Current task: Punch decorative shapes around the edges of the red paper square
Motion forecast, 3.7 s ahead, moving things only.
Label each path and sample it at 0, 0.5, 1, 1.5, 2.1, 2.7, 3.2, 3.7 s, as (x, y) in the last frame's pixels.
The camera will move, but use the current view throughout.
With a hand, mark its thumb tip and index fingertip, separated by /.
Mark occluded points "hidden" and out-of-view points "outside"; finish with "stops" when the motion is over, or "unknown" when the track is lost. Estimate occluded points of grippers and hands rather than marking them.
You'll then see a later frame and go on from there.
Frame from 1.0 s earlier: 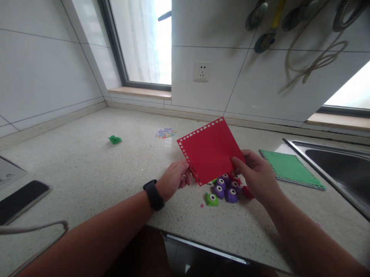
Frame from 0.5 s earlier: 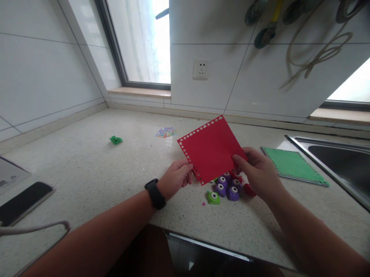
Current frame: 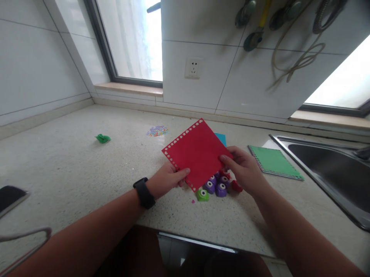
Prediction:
red paper square: (197, 154) (187, 145) stops
red craft punch: (236, 186) (237, 186) (239, 164) (211, 164) (209, 166) (208, 168) (202, 171) (200, 175)
left hand: (192, 170)/(186, 177) (188, 163)/(185, 175) (190, 165)/(188, 159) (191, 165)/(189, 160) (192, 166)/(189, 160) (191, 167)/(189, 162) stops
right hand: (220, 156)/(219, 154) (239, 190)/(236, 184) (241, 166)/(232, 155) (213, 169)/(215, 162) (210, 169)/(215, 165) (209, 170)/(214, 167) (202, 171)/(201, 173) (200, 175)/(199, 179)

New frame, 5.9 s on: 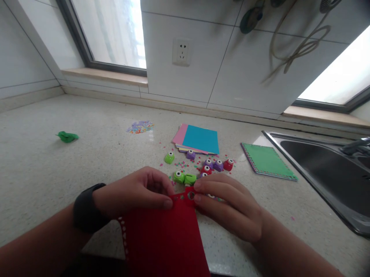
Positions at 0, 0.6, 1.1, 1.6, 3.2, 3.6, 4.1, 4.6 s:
red paper square: (165, 237) (166, 239) (164, 239) (164, 239) (182, 217) (170, 150) (168, 157) (168, 154)
red craft punch: (190, 196) (189, 198) (189, 198) (188, 198) hidden (192, 184) (189, 190) (186, 192)
left hand: (175, 208)/(172, 200) (175, 201)/(175, 200) (176, 199)/(177, 200) (176, 198)/(177, 198) (174, 182)/(183, 161) (173, 164)/(171, 165) (180, 179)/(178, 173) (179, 177)/(179, 169)
right hand: (206, 206)/(194, 203) (203, 206)/(190, 205) (202, 206)/(191, 202) (203, 205)/(192, 201) (199, 174)/(194, 177) (192, 182)/(194, 186) (189, 192)/(189, 190) (184, 196)/(184, 193)

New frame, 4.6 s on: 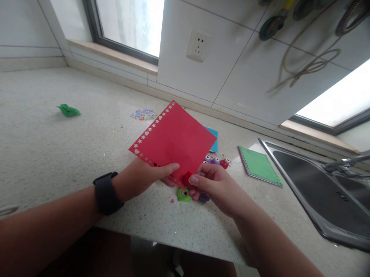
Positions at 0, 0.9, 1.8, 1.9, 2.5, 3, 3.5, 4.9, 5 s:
red paper square: (173, 142) (173, 143) (173, 144) (173, 144) (173, 143) (175, 144) (176, 142) (180, 150) (181, 151)
red craft punch: (187, 178) (186, 180) (185, 182) (185, 182) (185, 181) (185, 183) (185, 184) (227, 153) (225, 154)
left hand: (183, 164)/(181, 158) (182, 163)/(182, 157) (181, 165)/(181, 157) (181, 164)/(182, 157) (181, 164)/(181, 156) (181, 166)/(181, 155) (182, 166)/(182, 157) (163, 160)/(176, 164) (164, 161)/(176, 165)
right hand: (187, 182)/(185, 180) (186, 180)/(186, 183) (184, 186)/(184, 185) (185, 186)/(185, 184) (186, 184)/(184, 185) (184, 187)/(184, 185) (184, 191)/(184, 184) (227, 145)/(224, 153) (225, 147)/(222, 155)

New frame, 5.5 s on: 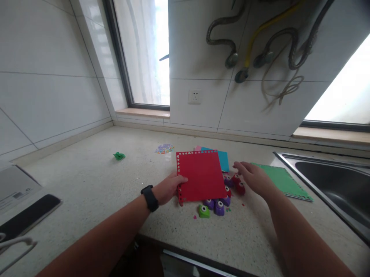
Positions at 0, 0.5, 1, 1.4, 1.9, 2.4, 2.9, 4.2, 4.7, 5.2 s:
red paper square: (200, 176) (213, 165) (212, 167) (210, 169) (210, 169) (211, 168) (210, 171) (185, 148) (179, 145) (177, 143)
left hand: (189, 181)/(196, 179) (194, 170)/(197, 177) (191, 170)/(193, 178) (192, 172)/(192, 178) (193, 173)/(191, 179) (192, 172)/(190, 184) (183, 166)/(188, 164) (182, 160)/(180, 168) (179, 157)/(176, 164) (177, 155)/(176, 162)
right hand: (234, 163)/(233, 171) (233, 165)/(230, 168) (230, 164)/(228, 168) (228, 166)/(226, 169) (228, 166)/(227, 169) (229, 165)/(227, 168) (227, 167)/(225, 170) (218, 176)/(215, 175) (204, 187)/(204, 186) (185, 173)/(193, 172)

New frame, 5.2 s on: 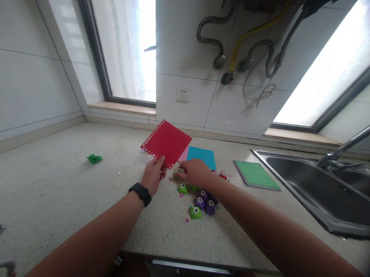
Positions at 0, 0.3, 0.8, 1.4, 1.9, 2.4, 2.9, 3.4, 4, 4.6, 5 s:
red paper square: (166, 143) (167, 143) (175, 151) (176, 159) (174, 162) (178, 159) (184, 157) stops
green craft punch: (180, 172) (179, 169) (223, 152) (233, 162) (235, 164) (221, 165) (206, 174) (198, 180) stops
left hand: (166, 156)/(164, 163) (168, 156)/(168, 164) (184, 170)/(181, 181) (184, 175)/(182, 183) (185, 176)/(180, 189) (184, 176)/(180, 189) (186, 174)/(181, 190) (187, 175)/(184, 189) stops
right hand: (175, 174)/(182, 172) (181, 171)/(183, 168) (225, 155)/(227, 152) (221, 171)/(232, 159) (222, 173)/(232, 159) (213, 171)/(215, 163) (202, 175)/(201, 176) (195, 179)/(198, 187) (194, 180)/(193, 186) stops

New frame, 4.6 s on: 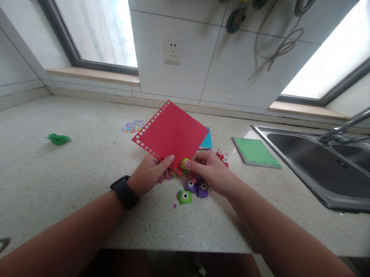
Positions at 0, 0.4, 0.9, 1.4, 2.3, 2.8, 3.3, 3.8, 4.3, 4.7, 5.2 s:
red paper square: (171, 135) (170, 135) (170, 134) (170, 133) (169, 132) (161, 128) (164, 129) (167, 132) (164, 129) (163, 128) (161, 128)
green craft punch: (186, 164) (185, 164) (185, 163) (185, 163) (184, 162) (190, 158) (179, 180) stops
left hand: (176, 156)/(172, 172) (176, 156)/(172, 172) (174, 155)/(172, 173) (174, 156)/(172, 173) (175, 155)/(172, 171) (168, 148)/(171, 156) (167, 147)/(171, 145) (169, 148)/(173, 145) (172, 151)/(173, 147) stops
right hand: (182, 163)/(183, 169) (181, 162)/(184, 169) (181, 162)/(184, 169) (181, 165)/(183, 168) (182, 163)/(184, 165) (188, 159)/(189, 161) (174, 183)/(182, 182) (182, 170)/(184, 174) (210, 147)/(207, 149) (196, 158)/(196, 155) (198, 185)/(194, 171)

